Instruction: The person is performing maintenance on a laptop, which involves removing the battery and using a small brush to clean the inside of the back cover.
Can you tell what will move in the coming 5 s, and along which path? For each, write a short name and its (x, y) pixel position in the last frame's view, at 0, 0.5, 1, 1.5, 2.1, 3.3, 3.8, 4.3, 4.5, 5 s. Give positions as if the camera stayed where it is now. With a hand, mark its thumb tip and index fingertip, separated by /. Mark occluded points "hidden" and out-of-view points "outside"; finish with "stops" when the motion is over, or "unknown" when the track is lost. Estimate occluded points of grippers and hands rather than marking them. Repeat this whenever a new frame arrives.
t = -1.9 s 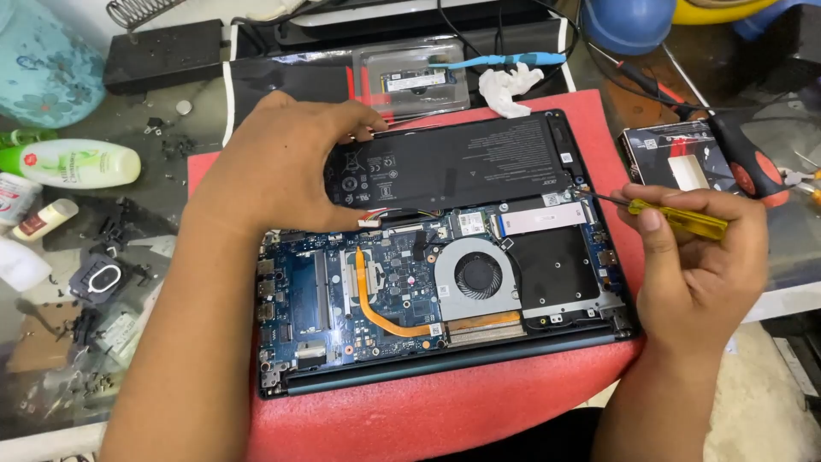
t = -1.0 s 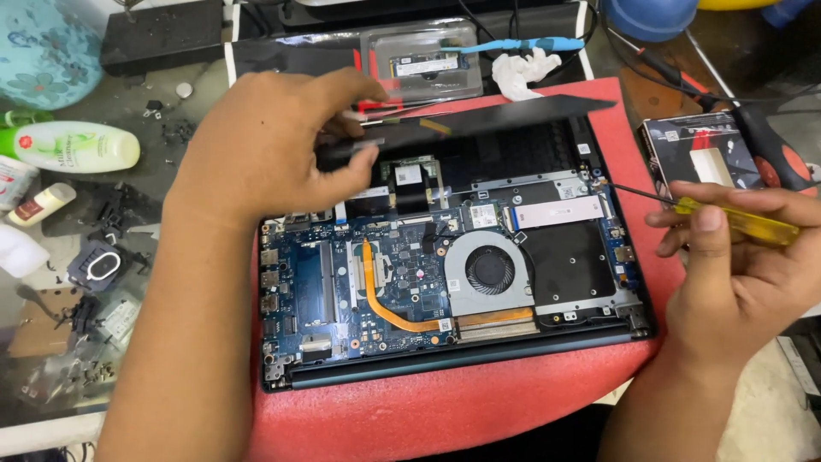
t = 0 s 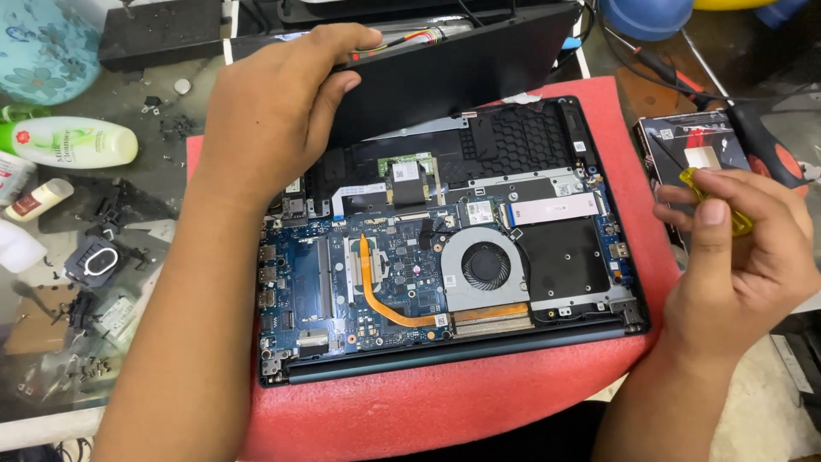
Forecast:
black laptop battery: (434, 74) (433, 58) (405, 34) (430, 71) (419, 59) (455, 95) (446, 98) (443, 101) (447, 105) (454, 113)
yellow-handled screwdriver: (708, 193) (673, 200) (669, 189) (670, 191) (670, 193) (674, 196) (666, 189) (663, 188) (665, 187) (669, 193)
left hand: (346, 74)/(365, 38) (334, 58)/(354, 31) (295, 31)/(306, 18) (329, 56)/(341, 49) (304, 46)/(321, 43) (353, 72)/(359, 71) (348, 79)/(358, 59) (348, 89)/(358, 75) (356, 114)/(360, 87) (359, 126)/(357, 107)
right hand: (716, 194)/(705, 178) (654, 194)/(650, 175) (658, 193)/(652, 181) (659, 192)/(652, 183) (657, 193)/(652, 183) (664, 194)/(660, 182) (671, 202)/(666, 182) (669, 202)/(665, 184) (669, 200)/(665, 181) (671, 199)/(673, 185)

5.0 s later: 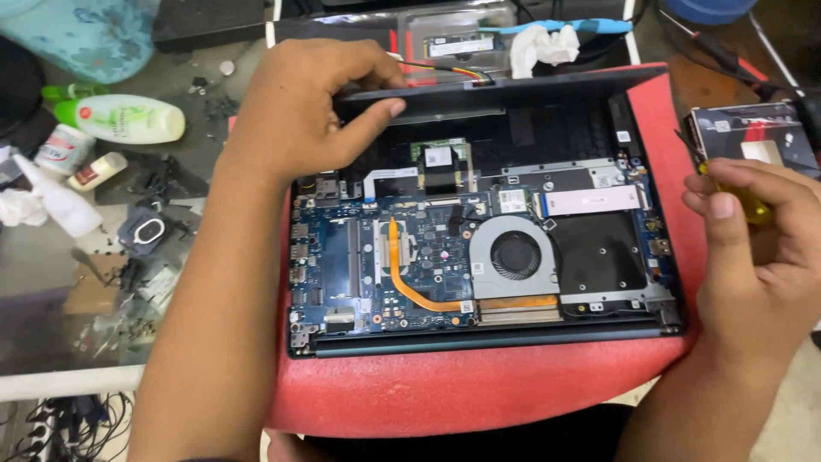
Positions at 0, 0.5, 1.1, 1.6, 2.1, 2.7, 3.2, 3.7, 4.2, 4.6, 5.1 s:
black laptop battery: (494, 94) (498, 86) (498, 105) (499, 128) (495, 137) (494, 138) (491, 137) (489, 140) (483, 144) (487, 144) (483, 137)
yellow-handled screwdriver: (722, 184) (722, 182) (720, 180) (728, 178) (726, 176) (725, 178) (724, 178) (719, 181) (712, 182) (711, 181) (740, 183)
left hand: (397, 104)/(396, 85) (405, 95)/(416, 73) (415, 118)/(414, 108) (411, 173)/(417, 109) (413, 197)/(421, 104) (412, 200)/(422, 104) (413, 195)/(422, 105) (403, 177)/(417, 114) (394, 201)/(410, 104) (399, 194)/(415, 105) (402, 193)/(415, 98)
right hand: (724, 190)/(728, 176) (725, 190)/(722, 176) (723, 189)/(724, 176) (724, 180)/(721, 170) (724, 181)/(719, 172) (724, 182)/(716, 172) (724, 182)/(716, 174) (723, 192)/(715, 175) (727, 195)/(717, 171) (724, 194)/(715, 172) (743, 187)/(744, 173)

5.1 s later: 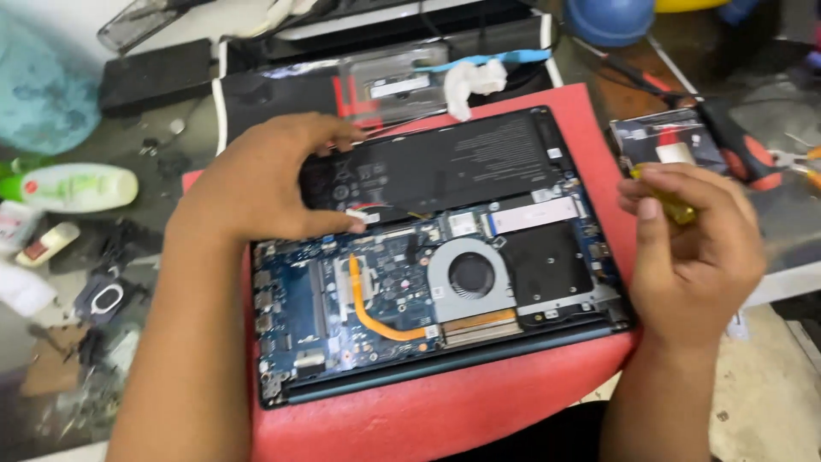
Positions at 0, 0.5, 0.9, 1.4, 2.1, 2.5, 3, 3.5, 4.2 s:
yellow-handled screwdriver: (652, 189) (634, 196) (632, 196) (623, 197) (621, 193) (621, 192) (626, 192) (672, 173) (697, 192)
left hand: (356, 230)/(358, 140) (364, 232)/(373, 126) (362, 261)/(372, 126) (365, 222)/(375, 133) (368, 215)/(381, 131) (370, 220)/(381, 132) (378, 222)/(385, 136) (379, 223)/(383, 143) (380, 227)/(385, 149)
right hand: (654, 192)/(653, 179) (657, 201)/(653, 193) (643, 202)/(643, 190) (629, 200)/(625, 187) (629, 200)/(623, 187) (635, 201)/(629, 186) (640, 200)/(638, 187) (701, 186)/(688, 160) (714, 204)/(716, 182)

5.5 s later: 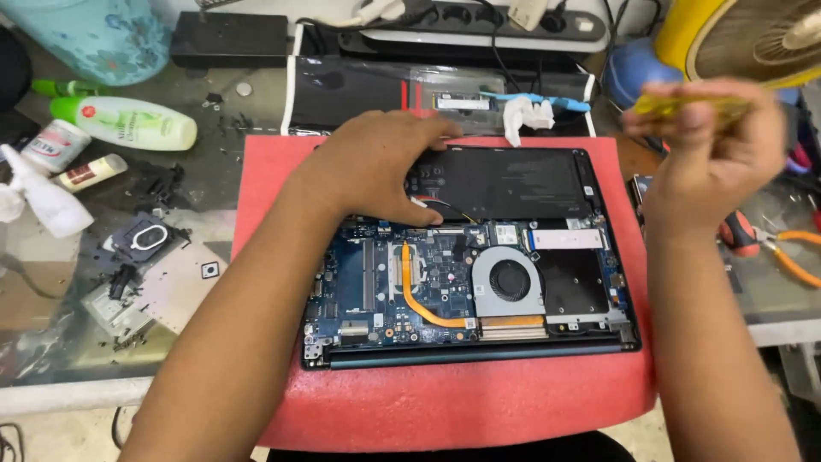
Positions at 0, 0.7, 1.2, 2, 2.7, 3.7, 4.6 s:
yellow-handled screwdriver: (673, 109) (646, 124) (640, 135) (686, 124) (677, 126) (693, 142) (578, 103)
tiny screw: hidden hidden hidden hidden hidden (429, 137) (455, 144)
left hand: (432, 222)/(456, 136) (439, 221)/(462, 138) (440, 220)/(459, 142) (282, 92)/(302, 78) (217, 157)/(239, 136) (428, 140)/(443, 92) (450, 149)/(457, 107)
right hand: (699, 103)/(691, 94) (666, 131)/(659, 115) (666, 160)/(661, 124) (685, 113)/(656, 105) (664, 111)/(645, 114) (683, 135)/(730, 124) (552, 100)/(601, 83)

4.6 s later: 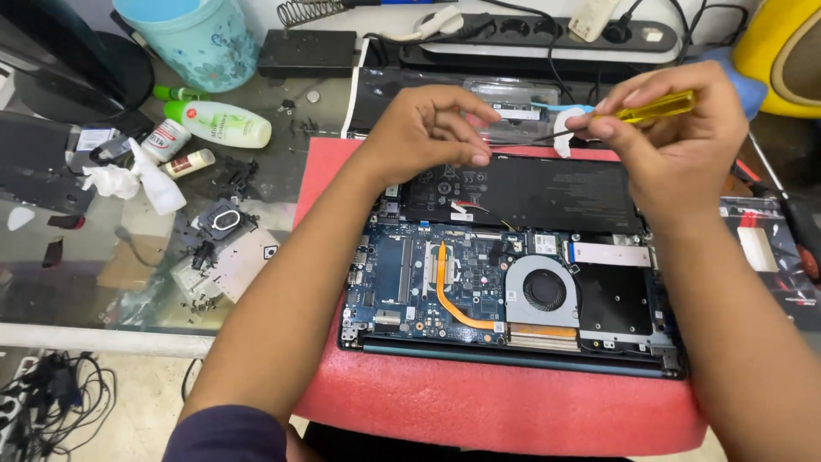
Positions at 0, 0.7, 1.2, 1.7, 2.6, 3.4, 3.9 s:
yellow-handled screwdriver: (616, 119) (583, 143) (567, 153) (577, 141) (733, 189) (713, 200) (700, 193)
tiny screw: (491, 155) (509, 164) (505, 153) (507, 146) (661, 208) (661, 216) (653, 215)
left hand: (486, 160)/(496, 120) (506, 166)/(515, 131) (503, 154)/(509, 124) (500, 148)/(505, 116) (473, 204)/(494, 169) stops
right hand: (590, 116)/(641, 101) (558, 153)/(600, 135) (546, 173)/(572, 147) (565, 143)/(592, 130) (732, 185)/(787, 166) (703, 199)/(750, 177) (688, 190)/(739, 166)

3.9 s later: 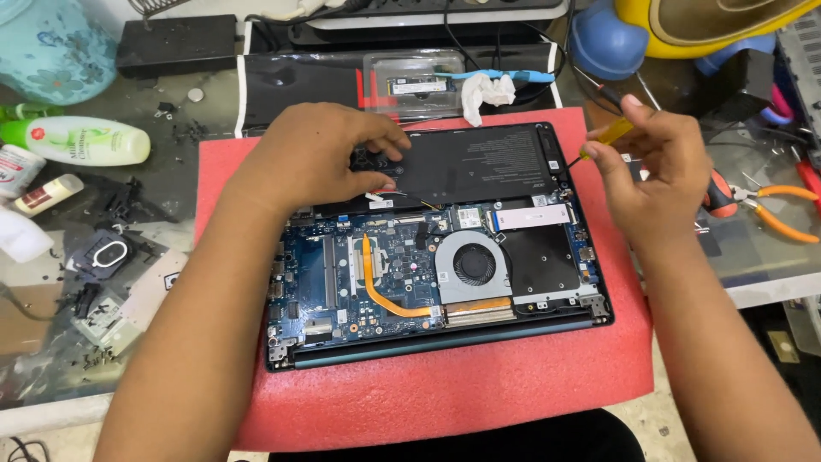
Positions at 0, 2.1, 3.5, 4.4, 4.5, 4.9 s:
left hand: (386, 186)/(401, 147) (147, 140)/(153, 125) (293, 145)/(305, 128) (310, 142)/(315, 129) (312, 144)/(317, 130) (322, 154)/(324, 129)
right hand: (590, 141)/(629, 111) (605, 142)/(617, 108) (608, 119)/(634, 113) (615, 122)/(631, 106) (612, 121)/(630, 108) (600, 130)/(624, 106)

